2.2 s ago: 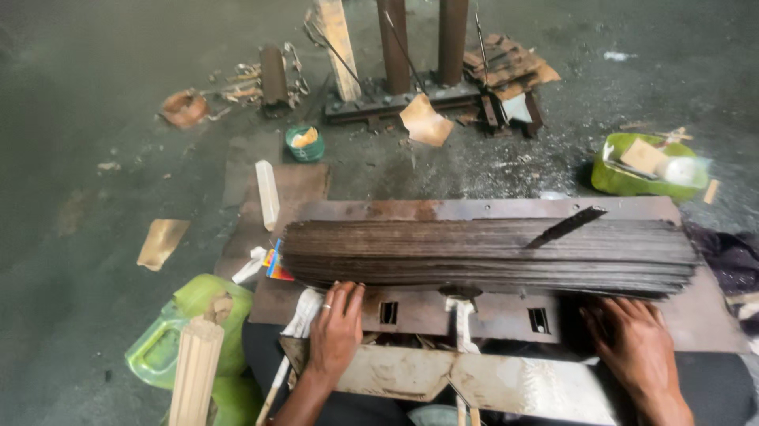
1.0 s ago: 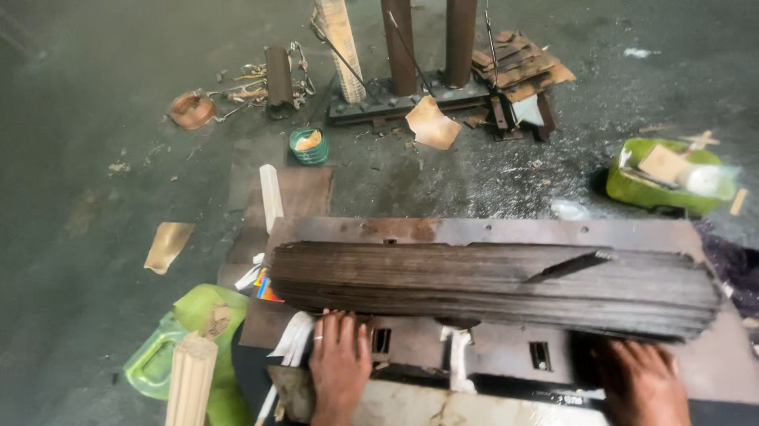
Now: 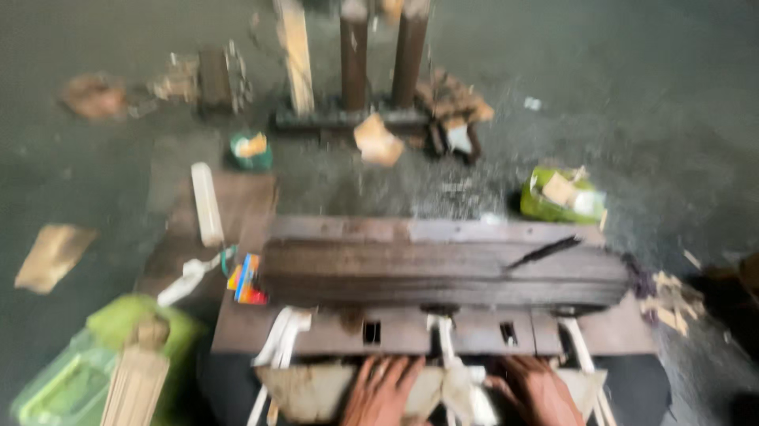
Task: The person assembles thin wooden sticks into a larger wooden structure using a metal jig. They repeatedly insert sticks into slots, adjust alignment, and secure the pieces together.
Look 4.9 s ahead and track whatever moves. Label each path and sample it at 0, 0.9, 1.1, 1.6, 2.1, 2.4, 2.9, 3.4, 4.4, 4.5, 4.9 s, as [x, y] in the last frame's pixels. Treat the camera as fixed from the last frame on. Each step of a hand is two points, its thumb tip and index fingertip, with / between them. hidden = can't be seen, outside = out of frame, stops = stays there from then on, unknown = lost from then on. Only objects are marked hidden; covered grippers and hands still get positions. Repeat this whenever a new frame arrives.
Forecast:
long thin metal strip: hidden hidden hidden hidden hidden hidden hidden hidden hidden [409, 339] [435, 359]
left hand: [430, 420]/[417, 353] [429, 425]/[419, 354] [427, 425]/[418, 353] outside/[420, 364] outside/[430, 373] outside/[428, 378] outside/[421, 381] outside/[417, 367] [340, 392]/[342, 380] [332, 394]/[334, 380] [329, 403]/[333, 393]
right hand: [492, 380]/[496, 359] [520, 425]/[502, 354] [520, 425]/[498, 354] [482, 425]/[484, 365] outside/[483, 373] outside/[480, 376] outside/[477, 378] outside/[471, 368] [583, 353]/[613, 330] [556, 347]/[588, 320] [542, 349]/[563, 324]

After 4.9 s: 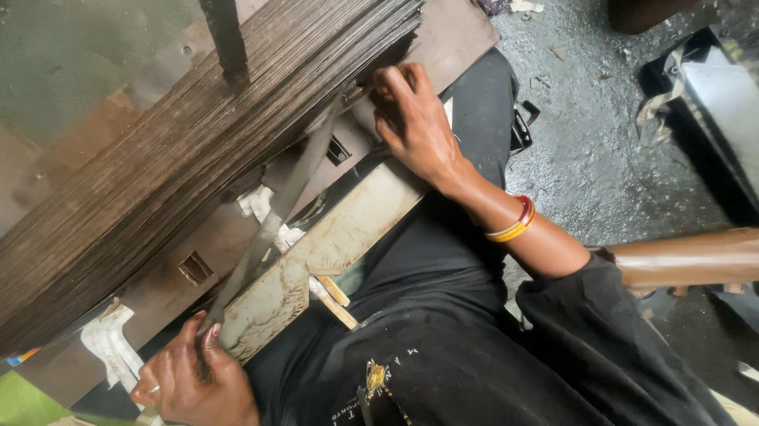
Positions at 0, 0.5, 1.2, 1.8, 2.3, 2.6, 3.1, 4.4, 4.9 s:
long thin metal strip: [270, 225] [267, 224] [270, 225] [271, 226] [253, 209] [255, 175] [266, 166] [264, 177] [235, 185]
left hand: [210, 337]/[204, 329] [211, 328]/[204, 321] [217, 317]/[207, 311] [221, 310]/[213, 302] [232, 238]/[226, 228] [236, 203]/[231, 196] [247, 203]/[249, 186] [208, 197]/[215, 217] [202, 194]/[200, 195]
right hand: [376, 118]/[377, 73] [369, 105]/[377, 65] [367, 107]/[380, 79] [364, 104]/[376, 58] [426, 51]/[421, 7] [427, 16]/[432, 7] [447, 3]/[458, 1] [463, 4]/[450, 14] outside

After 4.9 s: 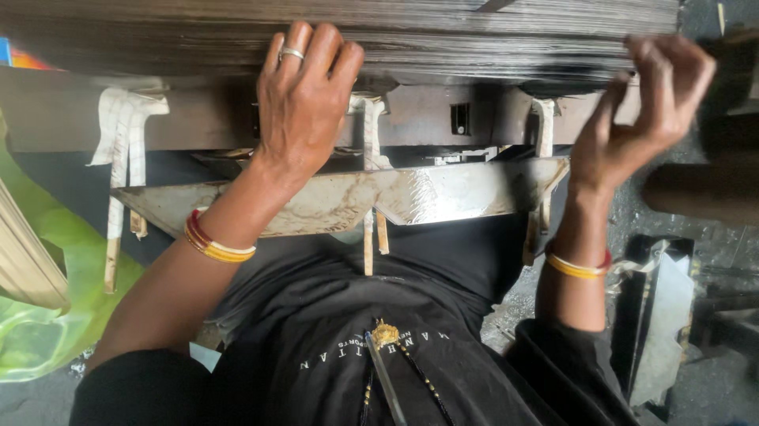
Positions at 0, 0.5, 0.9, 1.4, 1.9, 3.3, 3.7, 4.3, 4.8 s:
black-handled knife: [496, 5] [664, 28] [468, 133] [462, 140] [602, 101] [636, 104] [484, 101] [481, 100] [462, 112]
left hand: [333, 68]/[338, 68] [333, 72]/[343, 64] [346, 66]/[344, 65] [355, 73]/[350, 76] [349, 74]/[345, 79] stops
right hand: [624, 68]/[615, 47] [575, 56]/[638, 22] [436, 115]/[438, 122] [429, 130]/[425, 144] [538, 120]/[546, 104] [578, 91]/[587, 89] [441, 105]/[453, 96] [438, 100]/[449, 94] [426, 105]/[424, 109]

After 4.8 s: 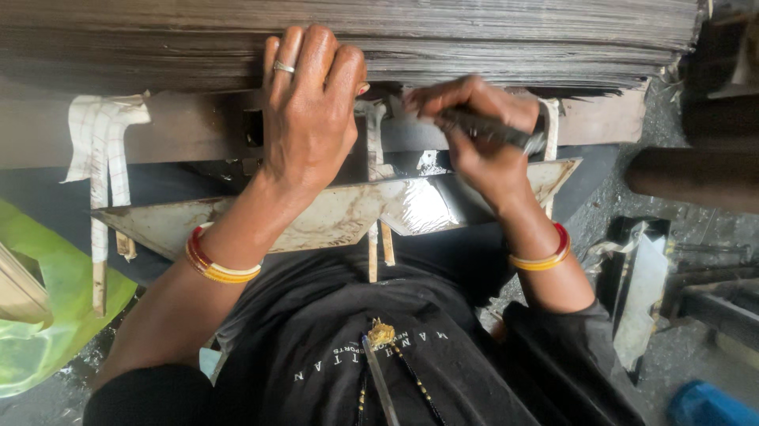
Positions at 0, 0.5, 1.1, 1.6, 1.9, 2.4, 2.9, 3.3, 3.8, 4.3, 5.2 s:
black-handled knife: [474, 123] [446, 164] [540, 135] [542, 164] [577, 189] [561, 213] [540, 201] [518, 183] [493, 153] [492, 112] [462, 137]
long thin metal strip: [372, 83] [373, 81] hidden hidden hidden hidden hidden hidden hidden [338, 80] [348, 81]
left hand: [346, 73]/[346, 85] [345, 71]/[341, 84] [326, 63]/[316, 64] [304, 52]/[293, 50] [255, 106]/[242, 103] unknown
right hand: [433, 110]/[431, 115] [429, 143]/[420, 147] [521, 132]/[535, 112] [523, 160]/[525, 145] [555, 183]/[562, 173] [539, 203]/[553, 196] [514, 193]/[531, 191] [484, 176]/[500, 168] [461, 143]/[481, 132] [458, 107]/[475, 95] [455, 123]/[451, 113]

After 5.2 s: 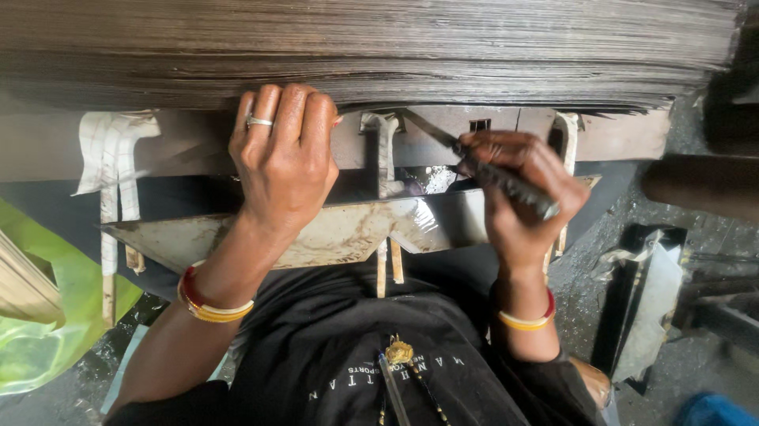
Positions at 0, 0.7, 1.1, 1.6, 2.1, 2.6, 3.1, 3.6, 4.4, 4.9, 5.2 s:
black-handled knife: [486, 169] [462, 189] [500, 144] [493, 159] [489, 164] [502, 182] [472, 203] [478, 198] [478, 188] outside outside
long thin metal strip: [368, 108] [365, 106] [364, 103] [369, 109] [371, 106] [375, 107] [377, 112] [394, 113] [363, 101] [371, 104] [384, 101]
left hand: [324, 109]/[320, 122] [326, 104]/[320, 111] [330, 103]/[318, 113] [320, 109]/[318, 121] [312, 113]/[319, 119] [337, 99]/[339, 102] [352, 114]/[344, 123] [354, 119]/[355, 125] [327, 100]/[321, 109] [327, 98]/[314, 114] [315, 105]/[312, 117]
right hand: [479, 153]/[476, 145] [469, 178]/[463, 165] [481, 139]/[489, 125] [473, 146]/[479, 140] [475, 154]/[477, 154] [476, 152]/[476, 146] [466, 172]/[463, 164] [465, 175]/[461, 165] [467, 165]/[465, 152] outside unknown

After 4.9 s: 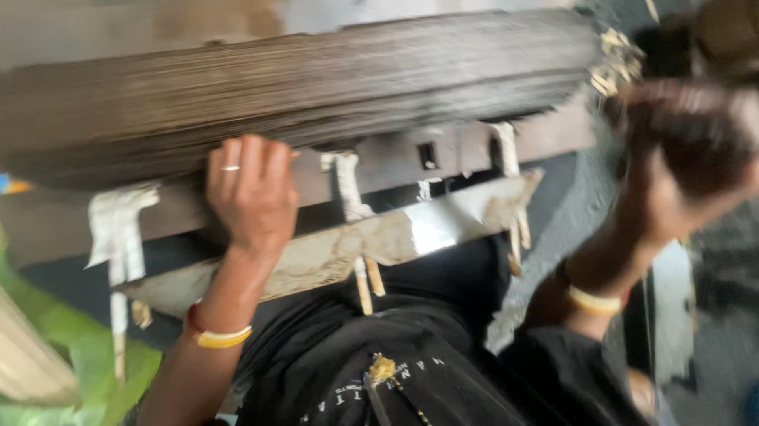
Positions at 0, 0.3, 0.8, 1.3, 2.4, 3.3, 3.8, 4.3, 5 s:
black-handled knife: [676, 118] [587, 96] [493, 71] [493, 71] [493, 71] [493, 71] hidden hidden hidden
long thin metal strip: [326, 147] [338, 144] [343, 139] [339, 142] [346, 144] [350, 234] [331, 229] [306, 175] [344, 142]
left hand: [290, 148]/[280, 162] [281, 156]/[279, 165] [224, 174]/[229, 173] [203, 173]/[206, 185] [274, 207]/[266, 186] [350, 258]/[344, 223] [89, 263]/[85, 257] [66, 196]/[53, 207] [208, 201]/[148, 162]

